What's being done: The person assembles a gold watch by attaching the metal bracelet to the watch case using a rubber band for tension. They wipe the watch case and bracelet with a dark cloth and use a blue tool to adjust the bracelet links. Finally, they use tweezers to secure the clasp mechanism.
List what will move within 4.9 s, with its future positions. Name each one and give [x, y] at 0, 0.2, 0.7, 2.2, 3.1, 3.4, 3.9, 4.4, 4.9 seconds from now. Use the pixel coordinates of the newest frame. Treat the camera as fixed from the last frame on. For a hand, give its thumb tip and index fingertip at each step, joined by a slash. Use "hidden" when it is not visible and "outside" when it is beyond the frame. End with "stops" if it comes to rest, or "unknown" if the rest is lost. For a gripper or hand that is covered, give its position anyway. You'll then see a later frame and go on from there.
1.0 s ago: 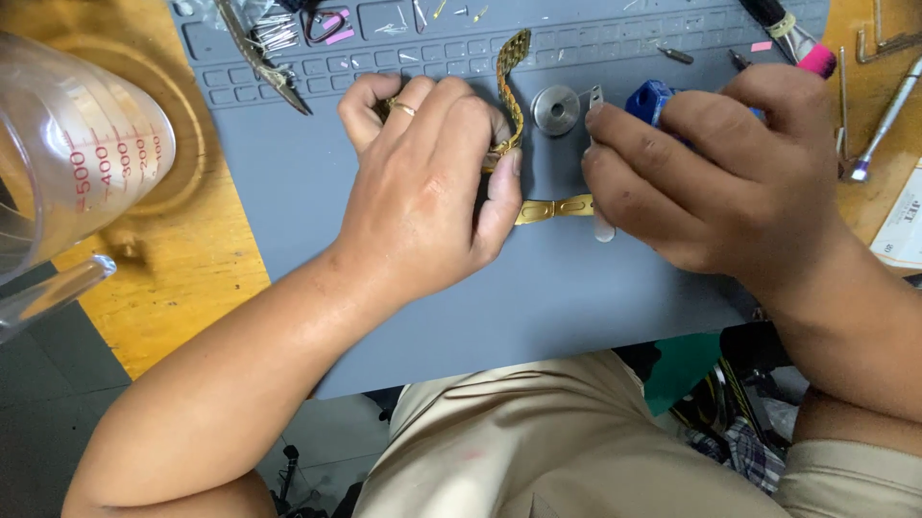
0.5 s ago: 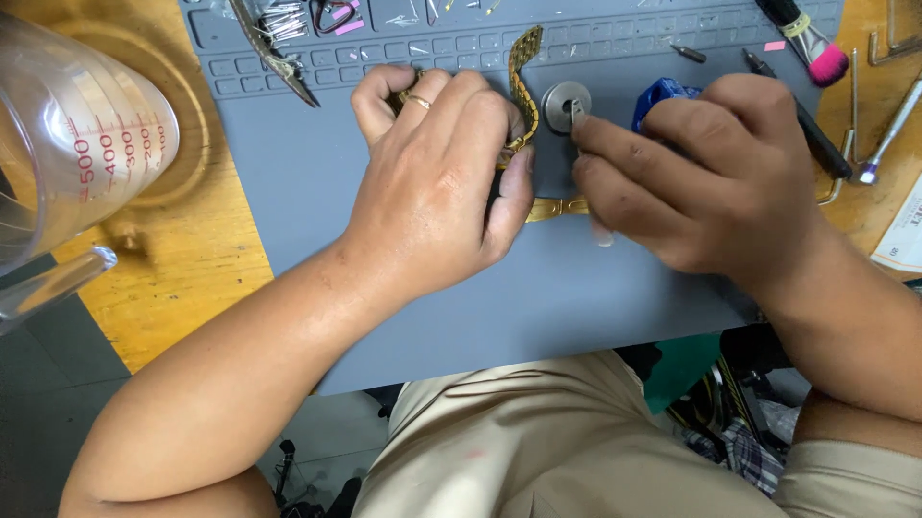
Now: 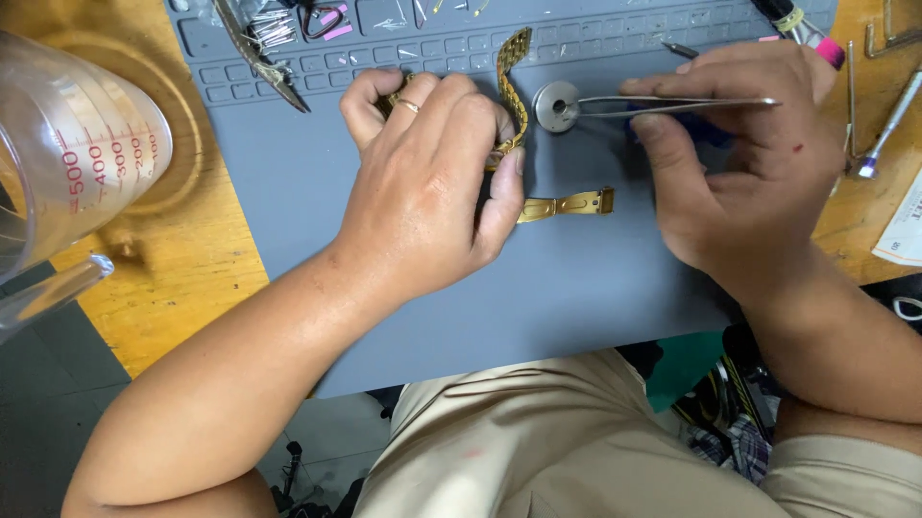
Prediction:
gold watch with metal bracelet: [501, 144] [503, 147] [519, 154] [576, 163] [573, 164] [565, 160] [554, 148] stops
steel tweezers: [674, 105] [663, 96] [672, 87] [673, 246] [669, 275] [649, 293] [623, 295] [620, 293] [615, 287]
left hand: [503, 147]/[489, 152] [505, 150]/[488, 152] [510, 156]/[496, 163] [527, 167]/[524, 185] [536, 168]/[530, 180] [528, 164]/[532, 173] [523, 166]/[510, 194] stops
right hand: [646, 100]/[650, 93] [634, 92]/[639, 85] [644, 87]/[655, 75] [642, 201]/[651, 217] [678, 246]/[663, 246] [678, 275]/[663, 283] [644, 294]/[626, 290] [646, 278]/[625, 284] [637, 257]/[621, 289]

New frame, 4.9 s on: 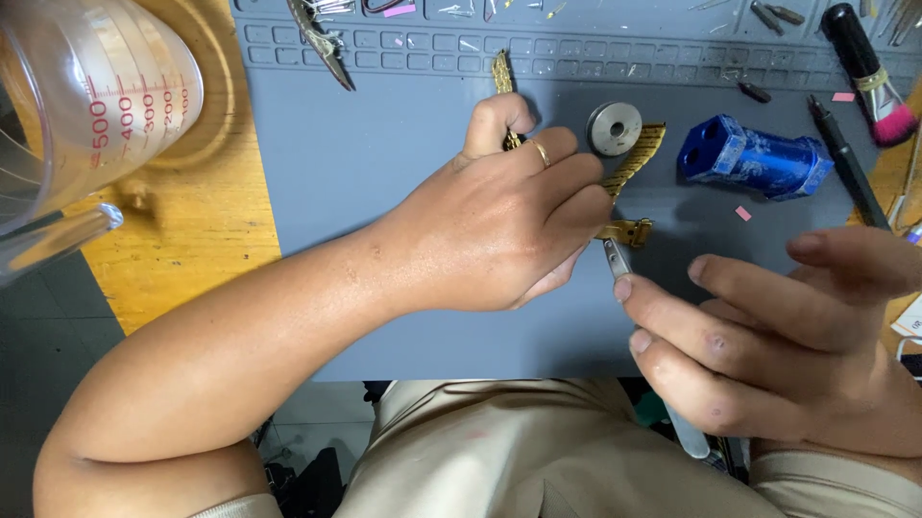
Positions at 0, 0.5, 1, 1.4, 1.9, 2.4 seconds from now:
gold watch with metal bracelet: [612, 189] [614, 193] [600, 237] [579, 256] [583, 249] [596, 239]
steel tweezers: [653, 347] [647, 348] [699, 273] [664, 342] [672, 338] [691, 331]
left hand: [577, 201]/[555, 226] [572, 205]/[554, 231] [602, 226]/[576, 231] [601, 256]/[582, 260] [617, 297]/[608, 251] [624, 298]/[632, 185]
right hand: [682, 321]/[658, 350] [671, 329]/[653, 349] [666, 257]/[682, 245] [621, 266]/[615, 245] [632, 268]/[637, 248] [651, 262]/[656, 238]

